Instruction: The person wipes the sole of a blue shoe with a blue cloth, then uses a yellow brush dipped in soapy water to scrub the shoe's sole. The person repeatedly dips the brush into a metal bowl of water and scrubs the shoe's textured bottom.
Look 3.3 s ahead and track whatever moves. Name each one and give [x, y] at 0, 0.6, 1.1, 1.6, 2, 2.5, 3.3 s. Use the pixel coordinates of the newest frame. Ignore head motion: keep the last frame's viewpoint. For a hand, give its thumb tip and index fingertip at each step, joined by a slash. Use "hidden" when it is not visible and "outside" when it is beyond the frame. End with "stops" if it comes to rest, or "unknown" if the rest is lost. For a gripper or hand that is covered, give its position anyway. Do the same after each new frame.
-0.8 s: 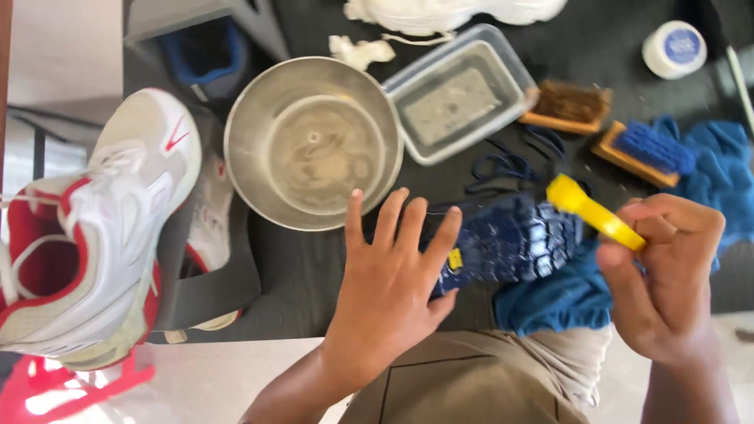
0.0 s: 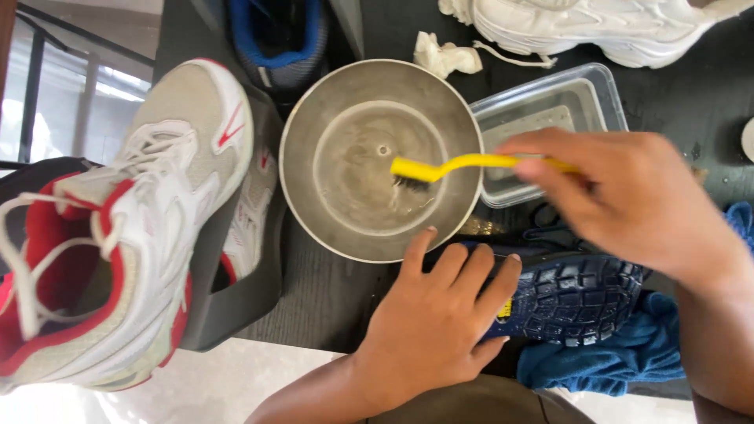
yellow brush: [485, 161] [719, 243] [712, 238] [724, 243] [728, 255] [719, 260] [691, 281]
navy blue shoe with textured sole: [533, 294] [554, 278] [556, 269] stops
left hand: [499, 338]/[510, 262] [560, 305]/[593, 237] [577, 298]/[575, 206] [585, 300]/[576, 206] stops
right hand: [526, 171]/[505, 147] outside/[753, 239] [748, 194]/[753, 241] [746, 193]/outside [734, 211]/outside [730, 219]/[749, 262] [697, 247]/[709, 276]

